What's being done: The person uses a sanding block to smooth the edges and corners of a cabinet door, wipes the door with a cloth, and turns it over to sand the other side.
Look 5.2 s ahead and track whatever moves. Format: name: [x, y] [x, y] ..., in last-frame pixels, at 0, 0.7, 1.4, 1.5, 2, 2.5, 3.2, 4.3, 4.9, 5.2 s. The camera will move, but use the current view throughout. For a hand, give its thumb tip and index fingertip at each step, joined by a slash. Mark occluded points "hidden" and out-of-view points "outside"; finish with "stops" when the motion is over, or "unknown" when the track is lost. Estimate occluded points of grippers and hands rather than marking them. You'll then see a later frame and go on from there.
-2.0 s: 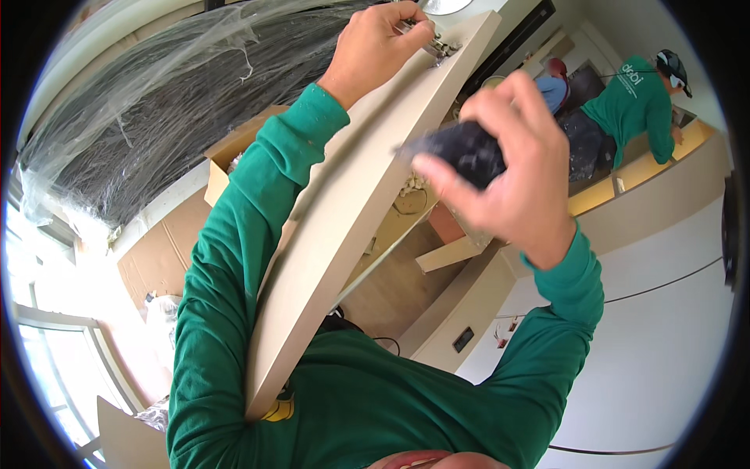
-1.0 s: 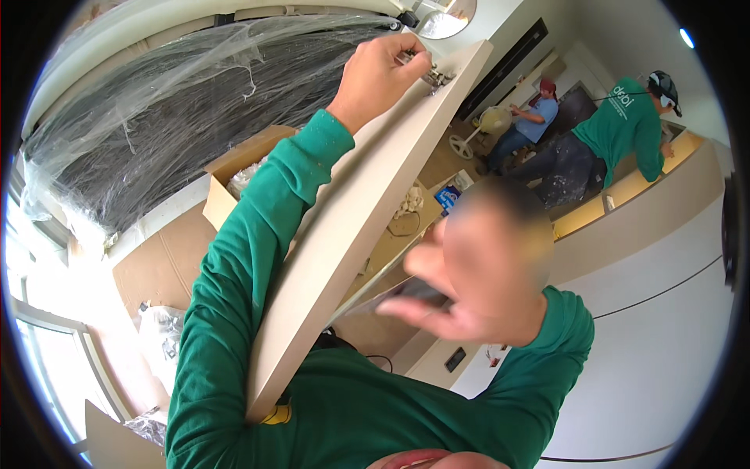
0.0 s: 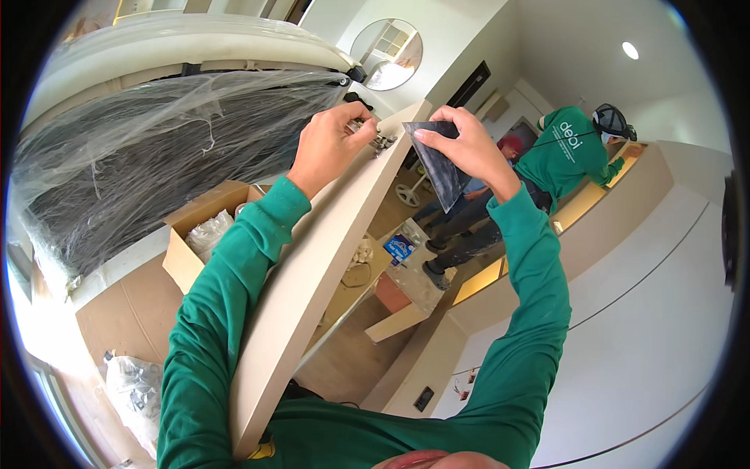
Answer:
dark flat scraper: [438, 162] [413, 186] [410, 204] [400, 225] [410, 207] [406, 205] [396, 209] [384, 261] [314, 349] [295, 356]
left hand: [372, 124]/[365, 124] [369, 124]/[363, 125] [372, 126]/[365, 123] [371, 126]/[364, 124] [371, 124]/[362, 122] [371, 125]/[361, 121] [372, 124]/[367, 122] [371, 124]/[361, 123] [331, 288]/[370, 151] [306, 315]/[348, 196]
right hand: [416, 136]/[429, 128] [388, 176]/[413, 153] [384, 199]/[413, 176] [373, 224]/[402, 199] [383, 197]/[414, 178] [382, 191]/[413, 172] [372, 213]/[402, 190] [360, 270]/[388, 239] [307, 332]/[307, 330] [291, 339]/[289, 338]

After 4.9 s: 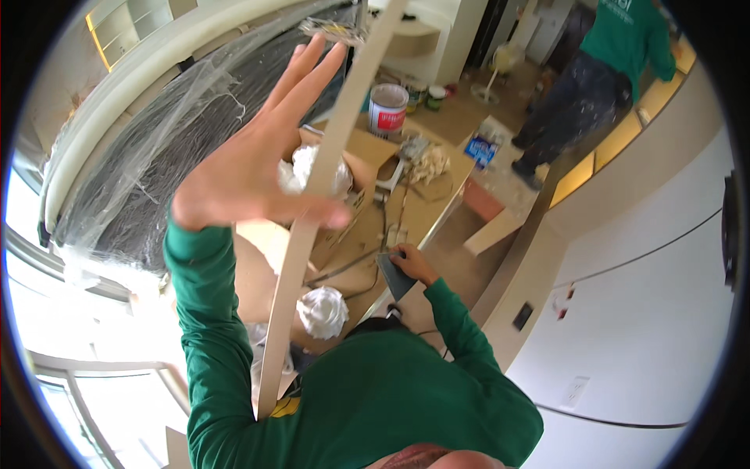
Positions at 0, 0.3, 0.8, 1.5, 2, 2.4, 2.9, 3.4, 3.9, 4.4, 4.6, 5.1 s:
beige cabinet door: [314, 199] [320, 199] [273, 216] [245, 191] [247, 181] [235, 206] [214, 284] [220, 292] [224, 261] [208, 205] [207, 202] [204, 200]
dark flat scraper: [396, 276] [381, 285] [359, 288] [359, 288] [359, 288] [359, 288] [359, 288] hidden hidden hidden hidden hidden
crumpled white cloth: [321, 312] [321, 312] [318, 308] [367, 108] outside outside [376, 284] [351, 285] stops
left hand: [342, 219]/[337, 49] [314, 256]/[327, 108] [275, 267]/[281, 123] [249, 222]/[265, 121] [255, 208]/[269, 107] [242, 205]/[264, 120] [182, 192]/[178, 161] [164, 206]/[153, 186] [154, 194]/[159, 178] [114, 201]/[120, 203] [106, 218]/[108, 228] [102, 235]/[102, 238]
right hand: [392, 257]/[392, 255] [379, 267]/[378, 266] [321, 322]/[317, 297] [373, 145]/[395, 92] outside outside [369, 282]/[369, 265] [327, 372]/[311, 365] [390, 298]/[392, 292] [448, 322]/[447, 320] [465, 292]/[463, 291] [445, 207]/[451, 196]

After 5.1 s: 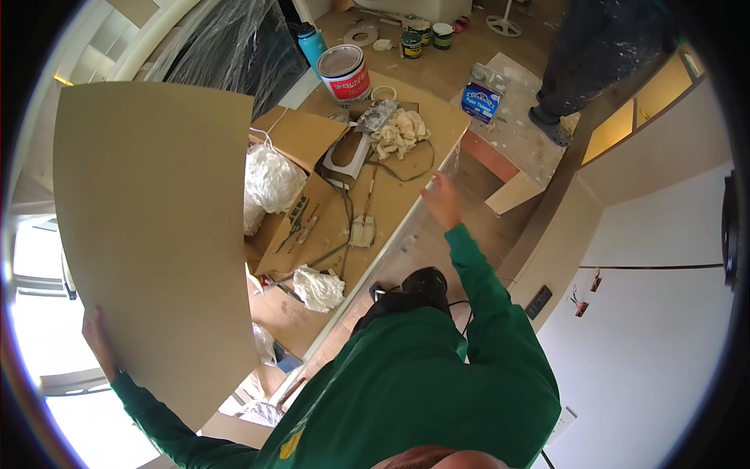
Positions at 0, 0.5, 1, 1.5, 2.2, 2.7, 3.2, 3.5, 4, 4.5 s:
beige cabinet door: [158, 240] [149, 257] [153, 231] [272, 282] hidden hidden [159, 210] [158, 218] [145, 313] [139, 308]
small gray sandpaper piece: [408, 243] [408, 243] [408, 243] [408, 243] [408, 243] [401, 253] [423, 306] [455, 251] [385, 216] [90, 89]
left hand: [91, 306]/[96, 300] [93, 350]/[104, 354] [151, 279]/[151, 285] [318, 239]/[306, 241] [274, 236]/[260, 238] [257, 240]/[241, 243] [171, 286]/[157, 288] [113, 333]/[100, 322] [167, 343]/[135, 294] [160, 337]/[124, 282]
right hand: [423, 188]/[432, 172] [384, 146]/[374, 124] [464, 154]/[472, 151] [414, 273]/[421, 275] [408, 250]/[411, 249] [403, 257]/[406, 253] [420, 305]/[425, 301] [456, 254]/[460, 247] [158, 269]/[93, 263] [94, 106]/[77, 108]

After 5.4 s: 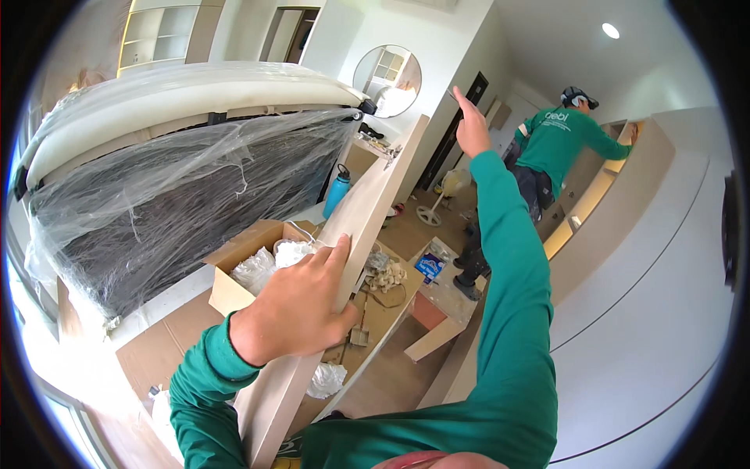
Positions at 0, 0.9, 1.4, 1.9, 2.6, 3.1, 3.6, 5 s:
beige cabinet door: [346, 258] [326, 270] [332, 265] [329, 262] [340, 246] [329, 241] [326, 241] [251, 343]
small gray sandpaper piece: hidden [369, 173] [352, 211] [330, 229] hidden hidden hidden hidden
left hand: [347, 306]/[337, 236] [337, 302]/[324, 240] [331, 300]/[321, 236] [330, 303]/[322, 237] [331, 303]/[325, 234] [323, 297]/[320, 229] [316, 296]/[319, 226] [214, 443]/[186, 415]
right hand: [462, 118]/[449, 88] [397, 196]/[366, 176] [388, 225]/[358, 204] [375, 238]/[335, 231] [435, 127]/[407, 103] [412, 121]/[387, 97] [418, 131]/[402, 103] [258, 347]/[216, 325]

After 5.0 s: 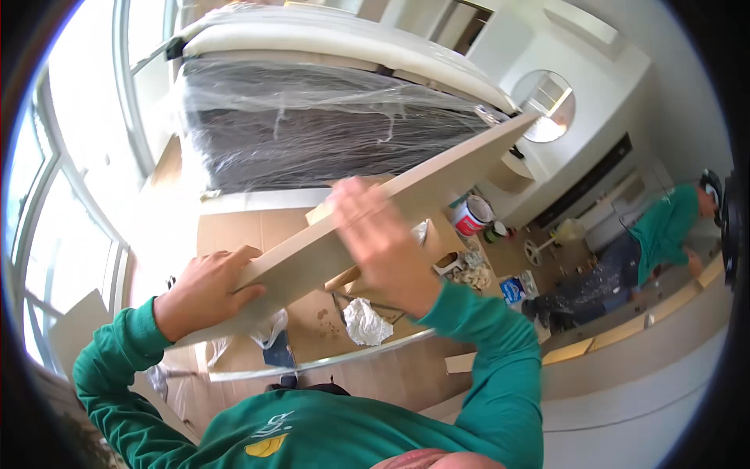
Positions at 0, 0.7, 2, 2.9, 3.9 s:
beige cabinet door: [352, 234] [268, 261] [219, 252] [239, 252] [213, 263]
left hand: [260, 291]/[254, 260] [183, 293]/[175, 266] [181, 318]/[182, 303] [182, 319]/[180, 299] [179, 321]/[178, 298]
right hand: [358, 234]/[339, 198] [403, 177]/[384, 138] [177, 303]/[163, 276] [188, 308]/[172, 278] [184, 312]/[170, 280]

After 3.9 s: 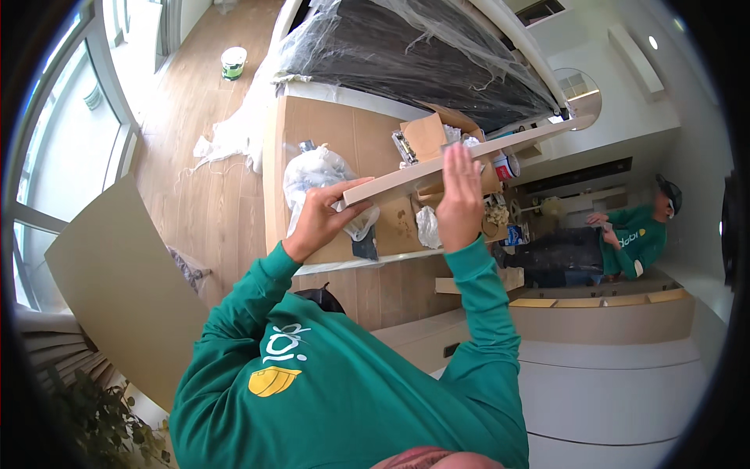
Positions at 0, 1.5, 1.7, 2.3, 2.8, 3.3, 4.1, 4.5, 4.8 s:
beige cabinet door: [463, 162] [479, 157] [478, 149] [471, 145] [458, 149] [474, 160] [503, 163] [524, 150] [505, 159]
small gray sandpaper piece: hidden [541, 109] [568, 103] [570, 110] [572, 117] [513, 157] [420, 217] stops
left hand: [366, 207]/[371, 182] [377, 174]/[353, 169] [367, 176]/[337, 177] [347, 185]/[317, 187] [355, 193]/[330, 197] [370, 187]/[364, 169] [452, 157]/[439, 150] [503, 164]/[497, 165] [511, 184]/[507, 184]
right hand: [403, 198]/[398, 164] [545, 125]/[543, 106] [572, 121]/[571, 104] [584, 123]/[585, 108] [566, 130]/[570, 114] [407, 235]/[397, 223] [483, 198]/[475, 194] [540, 152]/[536, 145] [553, 140]/[545, 130]

